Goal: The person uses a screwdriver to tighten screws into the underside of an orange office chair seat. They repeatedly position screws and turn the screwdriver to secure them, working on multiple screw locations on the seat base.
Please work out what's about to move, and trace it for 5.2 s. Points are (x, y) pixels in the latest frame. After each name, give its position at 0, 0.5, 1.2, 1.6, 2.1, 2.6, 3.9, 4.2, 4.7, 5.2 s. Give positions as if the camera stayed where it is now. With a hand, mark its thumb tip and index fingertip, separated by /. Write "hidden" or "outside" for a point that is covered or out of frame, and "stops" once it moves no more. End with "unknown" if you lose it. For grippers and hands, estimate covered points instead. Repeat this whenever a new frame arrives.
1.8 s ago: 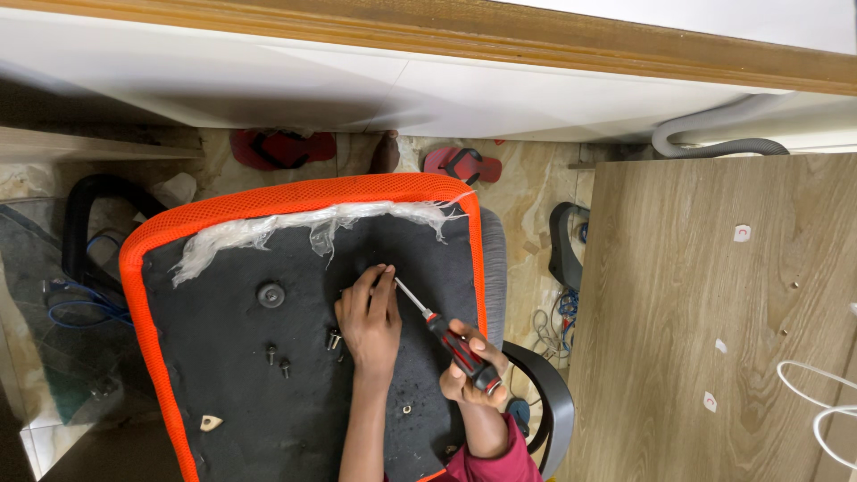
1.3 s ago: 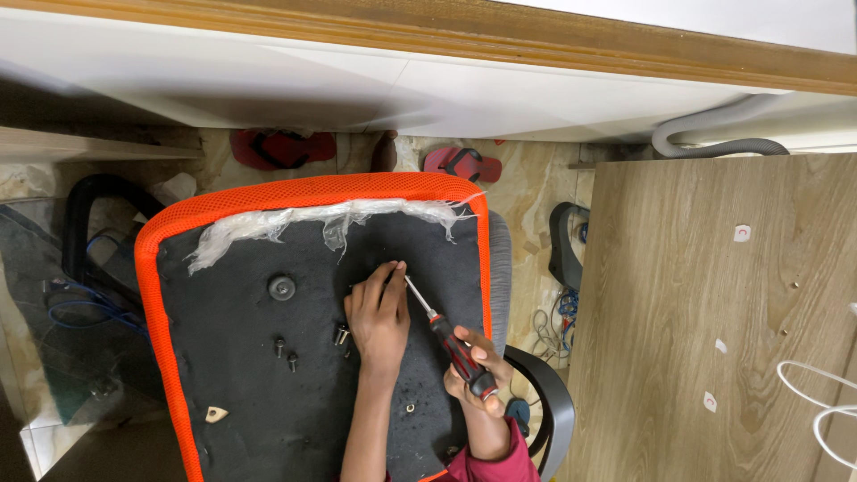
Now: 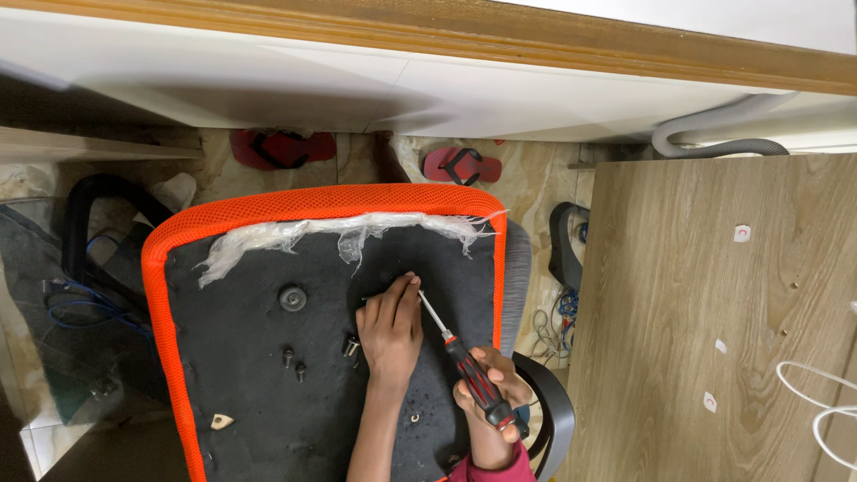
red and black screwdriver: (463, 359) (475, 353) (472, 357) (472, 359) (471, 360) (475, 350) (477, 337) (482, 336) (499, 367) (485, 384)
orange chair seat with black underside: (329, 347) (336, 344) (336, 342) (336, 342) (337, 342) (337, 342) (336, 339) (338, 343) (358, 353) (349, 361)
left hand: (415, 295)/(413, 277) (421, 291)/(418, 275) (424, 290)/(421, 280) (428, 292)/(422, 280) (425, 293)/(423, 275) (433, 293)/(425, 271) (423, 285)/(421, 268) (430, 291)/(421, 270) (456, 313)/(452, 293) (450, 345)/(437, 319)
right hand: (470, 372)/(514, 421) (484, 376)/(537, 419) (477, 379)/(513, 431) (473, 380)/(516, 429) (478, 378)/(514, 422) (484, 379)/(522, 415) (503, 385)/(535, 338) (486, 354)/(538, 391) (493, 379)/(543, 419) (479, 390)/(534, 420)

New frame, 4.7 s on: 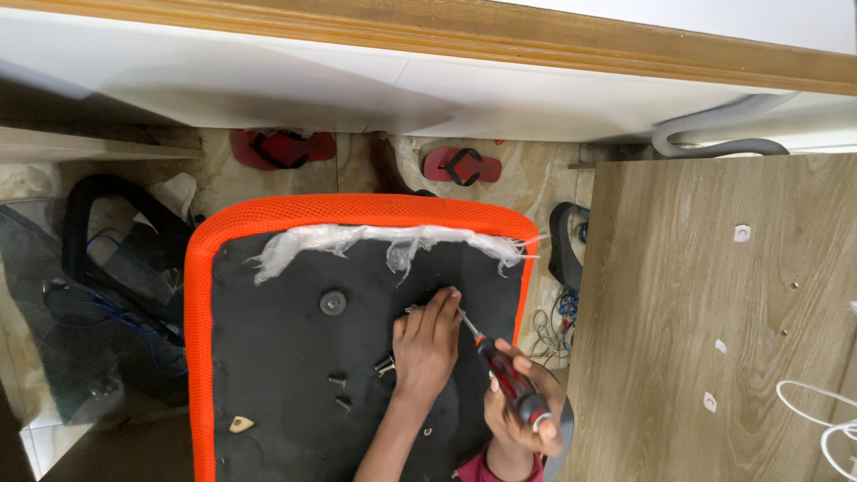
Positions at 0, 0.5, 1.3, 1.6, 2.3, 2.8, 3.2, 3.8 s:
red and black screwdriver: (501, 367) (487, 384) (491, 386) (481, 405) (454, 383) (448, 379) (444, 369) (413, 357)
orange chair seat with black underside: (359, 352) (350, 361) (350, 363) (339, 371) (325, 362) (317, 365) (310, 366) (297, 353)
small metal screw: hidden (438, 307) (437, 307) (430, 316) (409, 302) (395, 302) (386, 304) hidden
left hand: (457, 312)/(454, 292) (451, 344)/(438, 318) (450, 357)/(442, 333) (443, 364)/(435, 341) (424, 353)/(421, 332) (406, 346)/(405, 327) (411, 336)/(388, 311) (395, 299)/(366, 272)
right hand: (494, 378)/(545, 418) (480, 390)/(536, 419) (492, 398)/(553, 454) (478, 394)/(532, 419) (439, 391)/(469, 375) (487, 427)/(462, 366) (438, 373)/(464, 361) (406, 356)/(419, 341)

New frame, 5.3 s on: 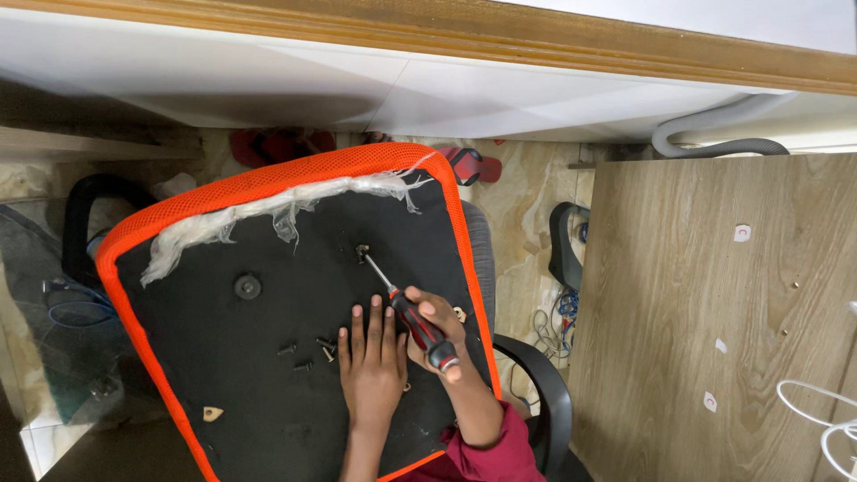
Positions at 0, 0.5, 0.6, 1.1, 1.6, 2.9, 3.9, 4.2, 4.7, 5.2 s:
red and black screwdriver: (407, 311) (421, 315) (424, 309) (423, 309) (422, 275) (446, 212) (422, 235) (420, 224) (418, 214) (421, 206)
orange chair seat with black underside: (303, 321) (306, 324) (306, 324) (306, 321) (295, 291) (285, 251) (280, 253) (279, 249) stops
small metal screw: (363, 250) (368, 253) (367, 253) (367, 251) (361, 227) (370, 179) stops
left hand: (400, 334)/(388, 310) (406, 342)/(393, 316) (405, 341)/(392, 316) (405, 341)/(393, 317) (333, 349)/(263, 331) (359, 208)/(356, 192) (369, 183)/(366, 171) (368, 185)/(368, 168) (366, 186)/(370, 163) (372, 185)/(373, 164)
right hand: (421, 349)/(426, 309) (453, 357)/(446, 310) (454, 359)/(467, 310) (426, 325)/(477, 361) (429, 296)/(483, 313) (465, 233)/(527, 227) (429, 258)/(492, 268) (423, 240)/(483, 252) (419, 228)/(477, 234) (421, 220)/(477, 217)

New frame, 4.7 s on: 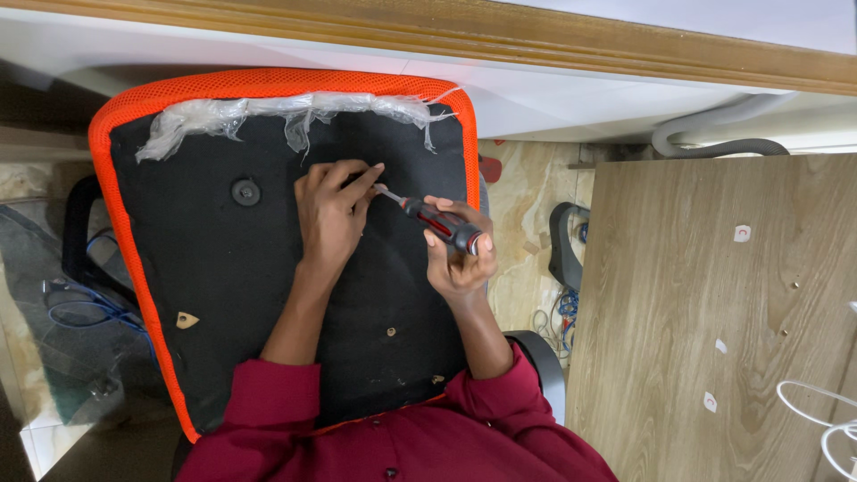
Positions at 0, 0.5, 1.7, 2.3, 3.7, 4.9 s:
red and black screwdriver: (427, 216) (430, 208) (421, 205) (406, 212) (399, 286) (414, 288)
orange chair seat with black underside: (288, 246) (288, 246) (287, 247) (289, 248) (298, 289) (306, 290)
small metal screw: (379, 187) (381, 186) hidden hidden (376, 216) (383, 219)
left hand: (376, 190)/(381, 167) (382, 189)/(383, 168) (376, 187)/(371, 164) (370, 186)/(371, 170) (378, 291)/(374, 269) (384, 298)/(381, 277)
right hand: (428, 230)/(485, 235) (430, 222)/(486, 218) (417, 213)/(465, 220) (392, 216)/(429, 231) (417, 344)/(411, 279) (413, 306)/(425, 281)

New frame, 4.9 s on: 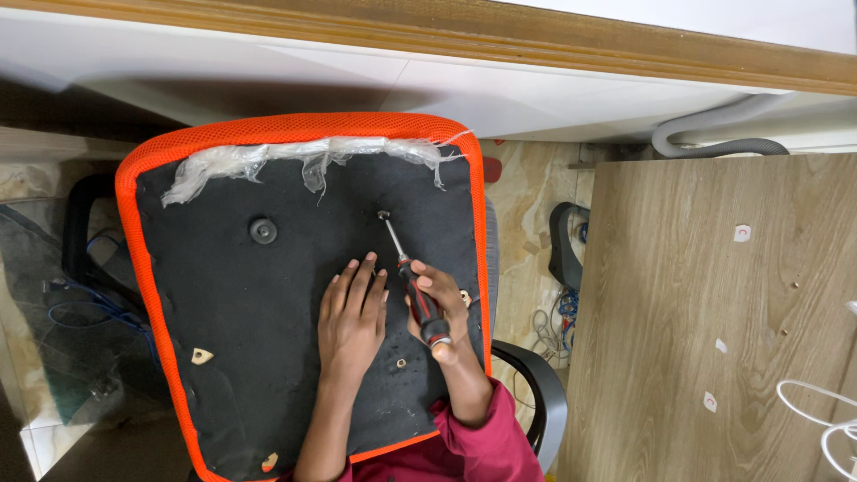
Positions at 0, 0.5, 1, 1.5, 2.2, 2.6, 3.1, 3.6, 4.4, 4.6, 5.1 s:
red and black screwdriver: (414, 284) (420, 276) (402, 269) (438, 272) (448, 271) (445, 263) (422, 265) (426, 265) (432, 282) (434, 284) (474, 283)
orange chair seat with black underside: (305, 287) (305, 285) (305, 285) (308, 283) (308, 281) (308, 281) (303, 281) (303, 284) (307, 293) (306, 294) (350, 287)
small metal screw: (383, 214) (381, 214) (383, 214) (384, 211) hidden hidden (379, 207) (379, 210) (381, 222) (379, 222) (426, 217)
left hand: (384, 294)/(381, 273) (383, 295)/(380, 274) (383, 286)/(378, 271) (379, 218)/(371, 207) (377, 221)/(384, 203) (379, 222)/(385, 202) (377, 227)/(369, 201) (379, 272)/(378, 258) (384, 301)/(389, 280) (383, 301)/(388, 280) (413, 313)/(417, 292)
right hand: (414, 301)/(425, 277) (416, 293)/(442, 282) (410, 294)/(449, 313) (457, 305)/(497, 317) (465, 300)/(506, 309) (456, 291)/(501, 300) (423, 283)/(458, 304) (431, 282)/(471, 286) (437, 306)/(482, 310) (432, 295)/(484, 331) (471, 290)/(515, 317)

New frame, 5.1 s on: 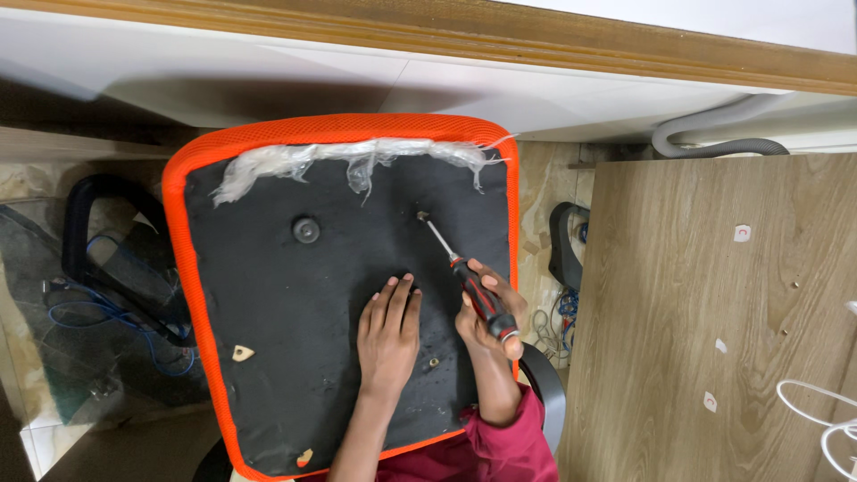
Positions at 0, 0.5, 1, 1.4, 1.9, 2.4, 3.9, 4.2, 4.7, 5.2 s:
red and black screwdriver: (471, 281) (458, 297) (435, 272) (453, 276) (475, 292) (475, 289) (423, 281) (424, 280) (424, 284) (420, 290)
orange chair seat with black underside: (347, 287) (331, 294) (333, 293) (337, 291) (336, 288) (337, 287) (301, 294) stops
small metal screw: (423, 216) (408, 223) (412, 221) hidden hidden hidden (375, 219) stops
silver bolt: hidden (380, 312) (386, 312) (393, 311) (405, 310) stops
left hand: (410, 311)/(414, 291) (387, 319)/(391, 303) (394, 320)/(397, 304) (411, 301)/(397, 297) (415, 228)/(412, 212) (409, 229)/(413, 210) (379, 244)/(366, 211) (380, 249)/(367, 219) (364, 288)/(350, 266) (393, 343)/(381, 304)
right hand: (468, 288)/(513, 315) (455, 304)/(499, 322) (455, 319)/(477, 286) (470, 320)/(508, 332) (494, 337)/(532, 350) (494, 334)/(532, 342) (424, 298)/(458, 308) (422, 304)/(466, 336) (436, 309)/(468, 312) (449, 331)/(449, 284)

